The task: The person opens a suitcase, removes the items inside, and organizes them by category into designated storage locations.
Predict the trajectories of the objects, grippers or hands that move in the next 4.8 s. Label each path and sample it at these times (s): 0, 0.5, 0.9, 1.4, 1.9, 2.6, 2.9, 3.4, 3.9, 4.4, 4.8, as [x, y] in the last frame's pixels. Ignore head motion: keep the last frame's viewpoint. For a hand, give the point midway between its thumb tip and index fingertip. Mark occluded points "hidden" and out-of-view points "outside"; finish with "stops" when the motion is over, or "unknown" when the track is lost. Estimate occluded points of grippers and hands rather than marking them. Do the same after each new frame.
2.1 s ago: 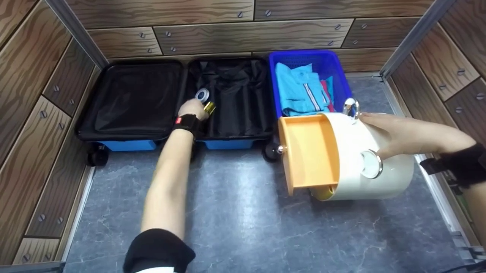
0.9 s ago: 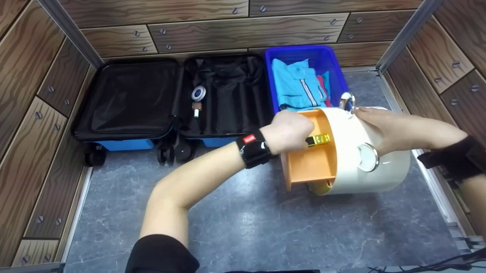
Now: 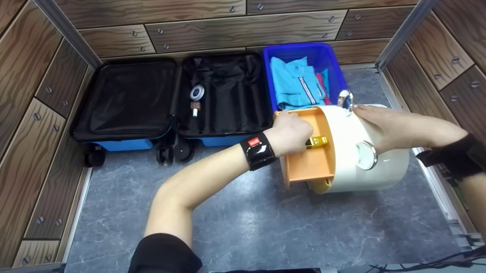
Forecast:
orange drawer: [307, 151] [307, 151] [307, 151] [305, 148] [312, 147] [323, 145] stops
yellow drawer: [320, 186] [320, 186] [320, 186] [320, 186] [320, 186] [320, 186] [320, 186] [320, 186] [315, 157] [313, 154] [305, 152]
left hand: [306, 148] [298, 128] [277, 147] [285, 148] [297, 146] [321, 144] [323, 144] [318, 148] [316, 154] [314, 154] [299, 155]

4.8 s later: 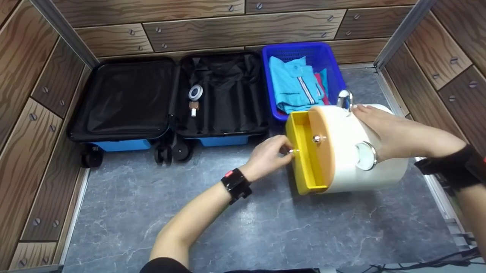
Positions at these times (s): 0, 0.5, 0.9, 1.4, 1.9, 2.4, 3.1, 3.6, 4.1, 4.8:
left hand: [298, 155] [282, 158] [282, 158] [285, 159] [274, 147] [231, 109] [208, 116] [209, 120] [210, 122] [207, 126]

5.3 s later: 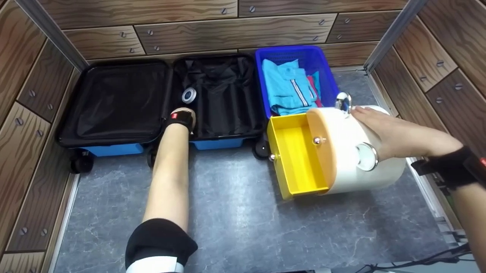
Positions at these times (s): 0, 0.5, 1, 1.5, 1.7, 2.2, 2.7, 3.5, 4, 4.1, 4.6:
small brown foundation bottle with white cap: hidden [200, 117] [274, 117] [297, 162] [296, 162] [293, 164] [298, 161] [298, 161] [298, 161] [298, 161] hidden
yellow drawer: [297, 155] [297, 155] [297, 155] [297, 155] [297, 155] [297, 155] [297, 155] [295, 155] [302, 155] [304, 155] [311, 156]
left hand: [197, 130] [210, 118] [280, 114] [304, 158] [305, 157] [300, 161] [310, 150] [281, 160] [295, 157] [299, 156] [313, 155]

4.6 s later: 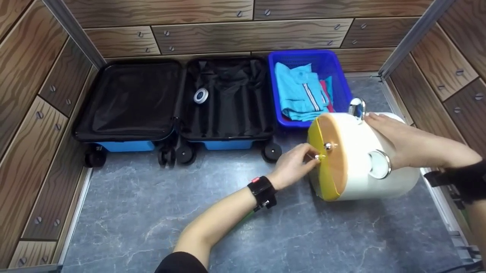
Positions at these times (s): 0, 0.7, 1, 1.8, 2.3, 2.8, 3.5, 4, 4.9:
pale green drawer: [314, 176] [314, 176] [314, 176] [313, 168] [310, 166] [304, 167] stops
left hand: [323, 160] [303, 142] [287, 143] [315, 169] [306, 170] [294, 171] [286, 156] [235, 102] [219, 106]

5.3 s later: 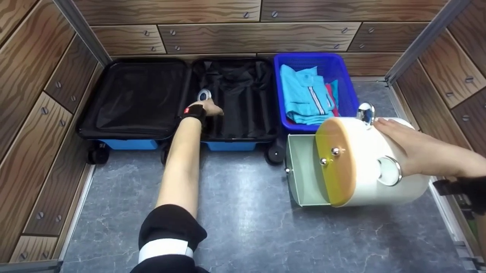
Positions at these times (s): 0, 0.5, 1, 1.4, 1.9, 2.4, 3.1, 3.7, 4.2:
round blue and silver compact: [204, 96] [205, 95] [206, 96] [207, 97] hidden hidden hidden [296, 129] [311, 167]
left hand: [226, 113] [226, 107] [222, 111] [220, 111] [218, 119] unknown

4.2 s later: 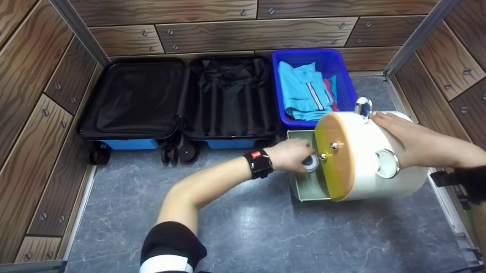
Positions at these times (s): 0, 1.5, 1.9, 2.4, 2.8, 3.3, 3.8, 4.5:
round blue and silver compact: [310, 162] [311, 171] [311, 171] [311, 171] [311, 171] hidden hidden hidden
pale green drawer: [305, 174] [305, 174] [305, 166] [307, 166] [314, 166] stops
left hand: [311, 168] [309, 163] [291, 167] [298, 168] [312, 168] [319, 168] [320, 169] [295, 147]

